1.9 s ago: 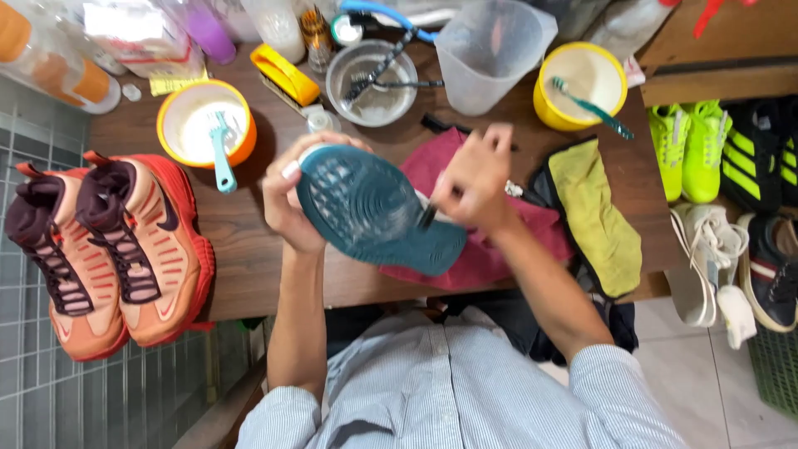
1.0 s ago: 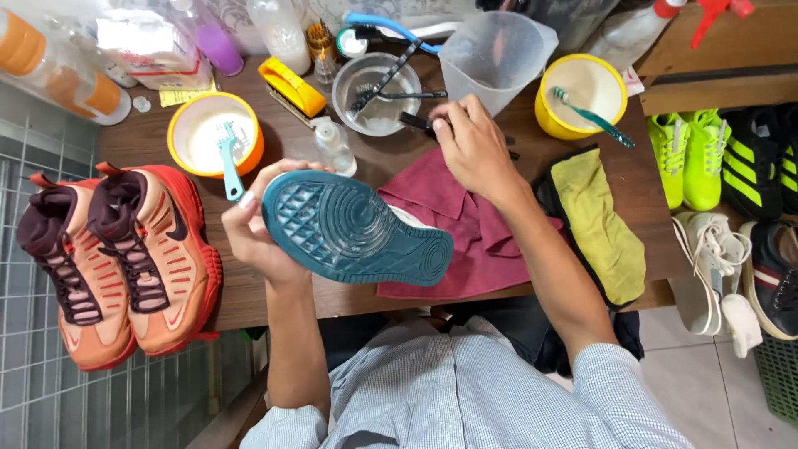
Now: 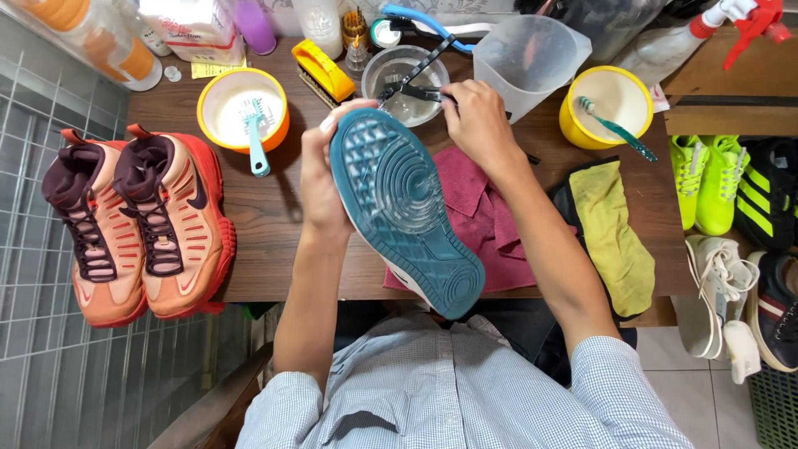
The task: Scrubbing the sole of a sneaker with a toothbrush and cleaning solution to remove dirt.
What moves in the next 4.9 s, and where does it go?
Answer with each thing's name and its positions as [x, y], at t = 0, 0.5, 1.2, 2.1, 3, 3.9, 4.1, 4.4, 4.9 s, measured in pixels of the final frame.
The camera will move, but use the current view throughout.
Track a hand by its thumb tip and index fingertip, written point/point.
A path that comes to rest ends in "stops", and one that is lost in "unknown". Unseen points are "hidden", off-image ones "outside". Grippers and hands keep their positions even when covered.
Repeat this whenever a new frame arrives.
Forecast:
white sneaker with teal sole: [404, 212] [420, 228] [443, 284] [428, 285] [426, 288] [425, 292] [425, 291] [426, 287] [425, 284]
black cleaning toothbrush: [449, 100] [487, 138] [477, 200] [473, 231] [498, 241] [492, 255] [496, 251] [508, 245] [494, 233]
left hand: [329, 124]/[374, 107] [404, 114]/[426, 123] [444, 168]/[447, 187] [424, 167]/[437, 170] [424, 170]/[436, 172] [436, 178]/[438, 174] [434, 180]/[438, 177] [430, 181]/[435, 176] [420, 176]/[429, 170]
right hand: [443, 100]/[441, 91] [485, 135]/[479, 149] [457, 182]/[477, 192] [451, 210]/[471, 232] [486, 216]/[503, 245] [472, 229]/[488, 263] [478, 226]/[493, 259] [499, 218]/[512, 254] [485, 212]/[499, 240]

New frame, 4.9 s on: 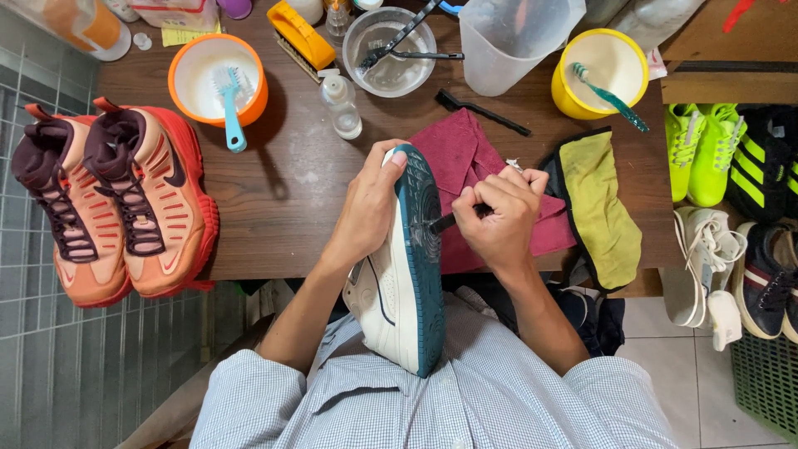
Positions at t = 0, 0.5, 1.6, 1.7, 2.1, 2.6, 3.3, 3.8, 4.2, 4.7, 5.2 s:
white sneaker with teal sole: [405, 262] [410, 266] [408, 268] [406, 266] [408, 270] [409, 269] [404, 165] [404, 158] [402, 161] [391, 158] [389, 159]
black cleaning toothbrush: [476, 210] [473, 232] [473, 244] [469, 247] [473, 244] [465, 255] [467, 179] [464, 153] [453, 171] [444, 162] [445, 159]
left hand: [398, 151]/[410, 144] [404, 156]/[419, 148] [405, 157]/[418, 147] [406, 153]/[420, 143] [416, 167]/[415, 146] [412, 166]/[414, 147] [374, 82]/[387, 47] [384, 78]/[390, 48] [387, 91]/[386, 59] [364, 84]/[359, 57] [358, 78]/[355, 57]
right hand: [468, 188]/[481, 217] [457, 208]/[474, 241] [459, 217]/[475, 249] [453, 219]/[469, 253] [458, 218]/[473, 249] [450, 227]/[465, 259] [464, 151]/[471, 179] [458, 130]/[466, 157] [443, 150]/[456, 174] [432, 139]/[445, 163] [432, 139]/[442, 163]

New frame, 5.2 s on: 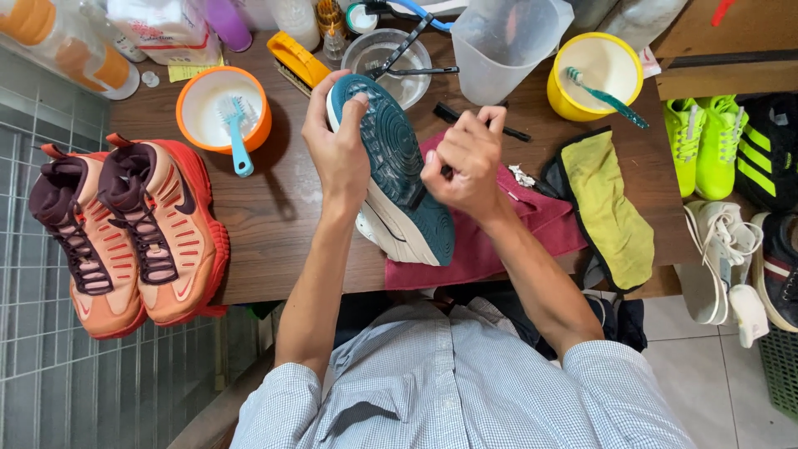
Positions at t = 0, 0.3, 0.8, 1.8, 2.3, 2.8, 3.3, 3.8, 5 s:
black cleaning toothbrush: [449, 168] [443, 176] [447, 160] [446, 166] [434, 184] [438, 178] [432, 183] [427, 168] [450, 155]
left hand: [359, 96]/[355, 77] [361, 95]/[355, 78] [357, 96]/[352, 78] [351, 94]/[349, 77] [348, 95]/[347, 79] [345, 94]/[343, 76] [337, 101]/[348, 80] [309, 110]/[344, 82] [323, 123]/[349, 89]
right hand: [435, 150]/[446, 173] [426, 163]/[439, 182] [430, 145]/[446, 167] [429, 155]/[443, 171] [416, 172]/[433, 188] [414, 168]/[434, 187] [407, 174]/[429, 191] [399, 157]/[422, 173] [424, 144]/[446, 164]

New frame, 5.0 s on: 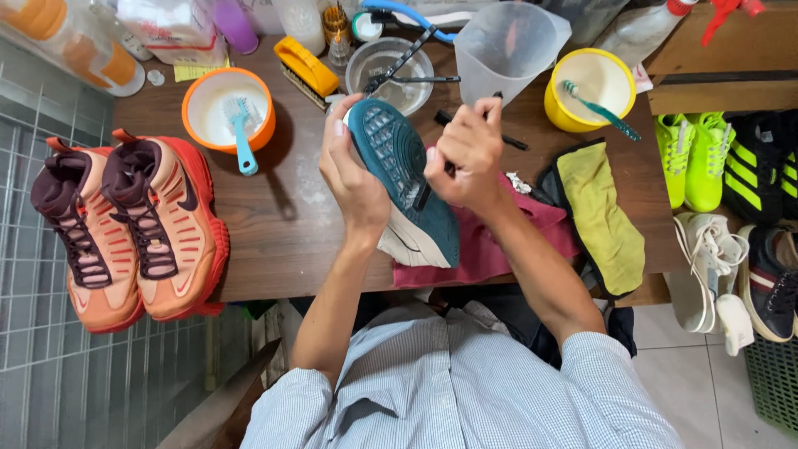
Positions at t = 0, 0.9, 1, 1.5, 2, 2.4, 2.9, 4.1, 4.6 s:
white sneaker with teal sole: [403, 185] [405, 192] [403, 193] [396, 190] [362, 197] [374, 198] [408, 239] [440, 282] [436, 291]
black cleaning toothbrush: [453, 158] [453, 155] [448, 171] [440, 175] [430, 87] [425, 91] [485, 97] [469, 174] [457, 194]
left hand: [332, 124]/[357, 92] [332, 139]/[356, 107] [332, 135]/[360, 104] [322, 126]/[352, 98] [267, 147]/[296, 116] [300, 148]/[319, 110] [379, 124]/[415, 121] [438, 134]/[444, 165] [437, 136]/[446, 164]
right hand: [428, 147]/[448, 167] [428, 140]/[449, 165] [421, 160]/[443, 180] [412, 164]/[433, 183] [425, 85]/[415, 77] [415, 94]/[407, 81] [491, 96]/[480, 106] [432, 182]/[463, 194] [419, 210]/[458, 221]

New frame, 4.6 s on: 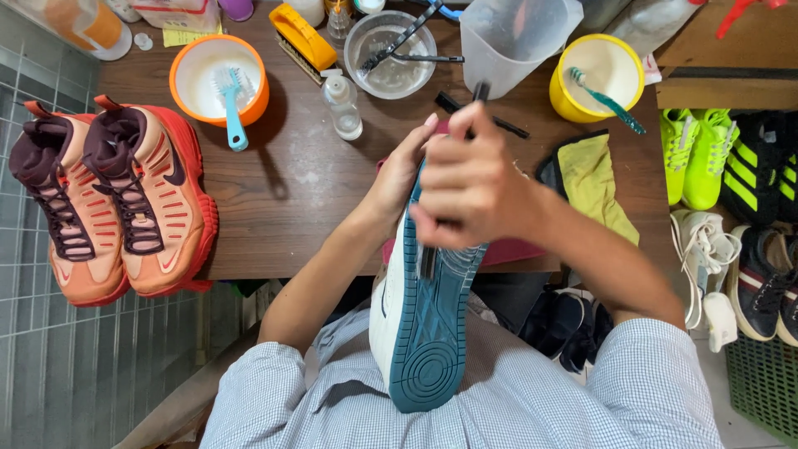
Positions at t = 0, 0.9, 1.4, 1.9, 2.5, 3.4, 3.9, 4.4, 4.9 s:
black cleaning toothbrush: [453, 182] [464, 189] [454, 200] [505, 129] [455, 188] [456, 170] [450, 217] [437, 243] [431, 257]
left hand: [436, 118]/[444, 149] [436, 115]/[436, 156] [426, 117]/[431, 155] [422, 115]/[468, 142] [413, 104]/[449, 138] [412, 110]/[420, 147] [407, 112]/[451, 139] [406, 123]/[440, 146] [412, 127]/[442, 149]
right hand: [412, 197]/[453, 210] [422, 207]/[459, 222] [410, 222]/[448, 228] [475, 94]/[511, 125] [410, 203]/[447, 217] [407, 187]/[445, 206] [407, 239]/[445, 250] [392, 271]/[428, 276] [392, 282]/[423, 286]

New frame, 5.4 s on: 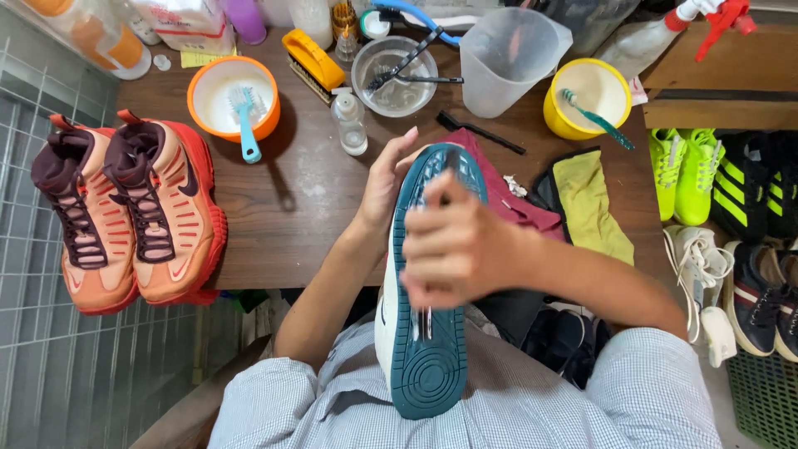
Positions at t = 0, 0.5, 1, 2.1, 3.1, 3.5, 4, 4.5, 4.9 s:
white sneaker with teal sole: [429, 281] [428, 284] [426, 283] [426, 280] [388, 196] [393, 212] [393, 218] stops
black cleaning toothbrush: [438, 246] [438, 248] [461, 223] [453, 235] [517, 224] [498, 200] [498, 188] [509, 146] [498, 150]
left hand: [417, 139]/[444, 156] [415, 140]/[442, 159] [416, 140]/[445, 152] [417, 136]/[434, 170] [273, 196]/[272, 162] [384, 263]/[286, 214] [393, 274]/[308, 213] [392, 276]/[321, 208] [400, 273]/[323, 213]
right hand: [399, 268]/[434, 273] [402, 270]/[434, 274] [421, 243]/[455, 253] [412, 259]/[449, 267] [517, 215]/[505, 229] [494, 184]/[484, 205] [478, 171]/[497, 195] [486, 134]/[499, 156] [467, 145]/[483, 164]

